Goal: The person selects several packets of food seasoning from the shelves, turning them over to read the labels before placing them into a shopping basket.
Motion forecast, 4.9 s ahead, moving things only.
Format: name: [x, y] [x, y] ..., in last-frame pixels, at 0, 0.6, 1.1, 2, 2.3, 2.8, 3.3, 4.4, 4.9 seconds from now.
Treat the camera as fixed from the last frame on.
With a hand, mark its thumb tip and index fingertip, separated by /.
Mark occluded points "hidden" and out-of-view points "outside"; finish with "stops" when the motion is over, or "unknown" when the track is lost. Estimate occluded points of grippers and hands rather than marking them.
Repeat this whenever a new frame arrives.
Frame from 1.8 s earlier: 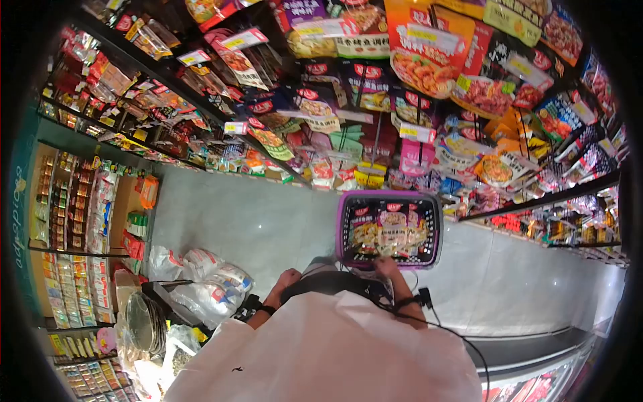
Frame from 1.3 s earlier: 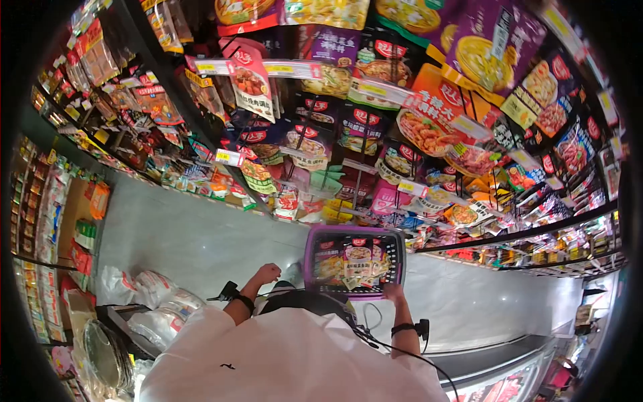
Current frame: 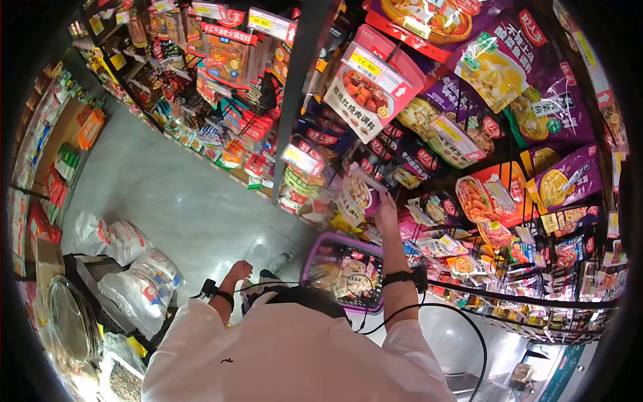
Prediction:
purple and black fish seasoning packet: [359, 192] [336, 256] [346, 268] [319, 313] [327, 299] [360, 296] [350, 296] [343, 273] [343, 273]
left hand: [252, 273]/[252, 271] [302, 254]/[299, 241] [361, 280]/[373, 286] [348, 359]/[363, 351] [373, 342]/[382, 338] [401, 338]/[403, 335] [396, 338]/[392, 330] [366, 331]/[367, 331] [353, 298]/[354, 300]
right hand: [382, 192]/[380, 189] [361, 242]/[358, 239] [389, 293]/[377, 281] [398, 387]/[401, 386] [401, 366]/[406, 354] [420, 365]/[423, 350] [408, 337]/[400, 336] [399, 299]/[394, 297] [401, 279]/[398, 276]

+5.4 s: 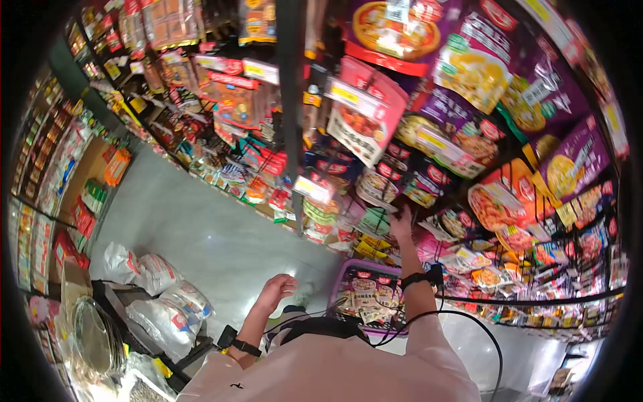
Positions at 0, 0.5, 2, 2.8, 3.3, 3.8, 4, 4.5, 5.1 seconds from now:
purple and black fish seasoning packet: [380, 184] [371, 197] [366, 292] [366, 324] [388, 319] [383, 319] [379, 320] [375, 314] [407, 315]
left hand: [286, 278]/[292, 279] [273, 276]/[279, 276] [396, 331]/[406, 336] [409, 358]/[415, 357] [411, 349]/[406, 338] [399, 359]/[398, 353] [401, 357]/[400, 352] [405, 348]/[401, 341] [390, 331]/[391, 331]
right hand: [391, 215]/[404, 204] [394, 199]/[391, 195] [454, 340]/[439, 327] [446, 365]/[436, 352] [432, 355]/[421, 349] [417, 361]/[413, 351] [417, 353]/[411, 347] [421, 347]/[414, 342] [427, 331]/[423, 328]

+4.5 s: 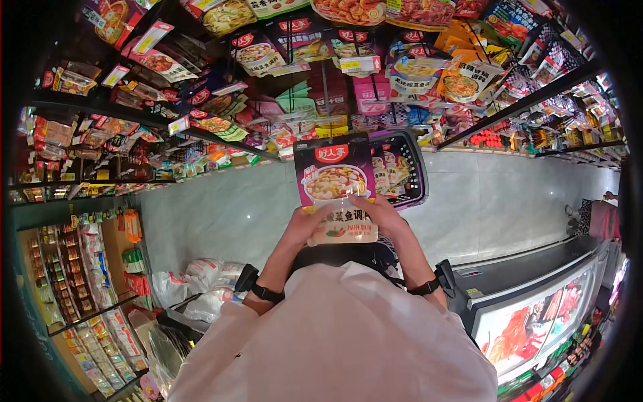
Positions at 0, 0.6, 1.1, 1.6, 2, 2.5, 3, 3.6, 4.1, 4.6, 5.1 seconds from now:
purple and black fish seasoning packet: [336, 189] [403, 176] [363, 182] [373, 172] stops
left hand: [330, 211]/[331, 204] [296, 196]/[306, 196] [275, 206]/[280, 205] [260, 202]/[264, 202] [241, 189]/[244, 188] [217, 182]/[218, 184] [219, 194]/[220, 197] [254, 225]/[256, 226] [295, 307]/[294, 306] [308, 296]/[309, 300] [304, 292]/[307, 295]
right hand: [355, 201]/[348, 198] [405, 181]/[403, 180] [369, 181]/[370, 181] [373, 183]/[371, 184] [319, 117]/[315, 117] [179, 116]/[180, 114] [347, 210]/[351, 209] [352, 229]/[354, 231] [341, 223]/[346, 228] [325, 219]/[330, 206] [315, 217]/[327, 211]

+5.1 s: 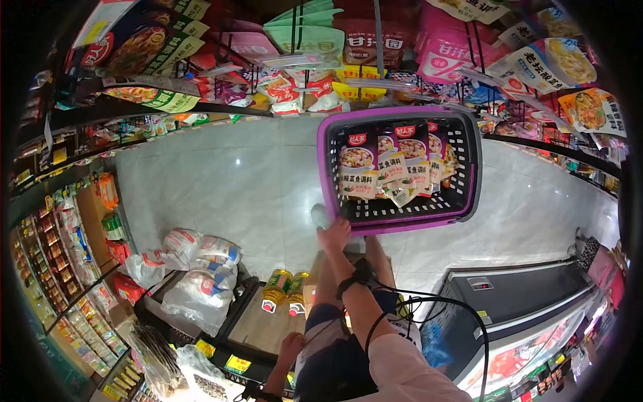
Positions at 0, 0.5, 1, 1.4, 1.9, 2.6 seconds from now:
gray shopping basket with purple handles: [399, 168] [399, 171] [399, 187] [386, 200] [365, 230] [356, 260]
left hand: [300, 337]/[303, 338] [296, 338]/[300, 338] [293, 326]/[297, 327] [264, 315]/[267, 314] [270, 322]/[275, 316] [357, 355]/[355, 334]
right hand: [321, 229]/[339, 219] [323, 235]/[336, 229] [359, 279]/[368, 281] [435, 292]/[427, 308] [426, 341]/[409, 346] [362, 362]/[355, 348]

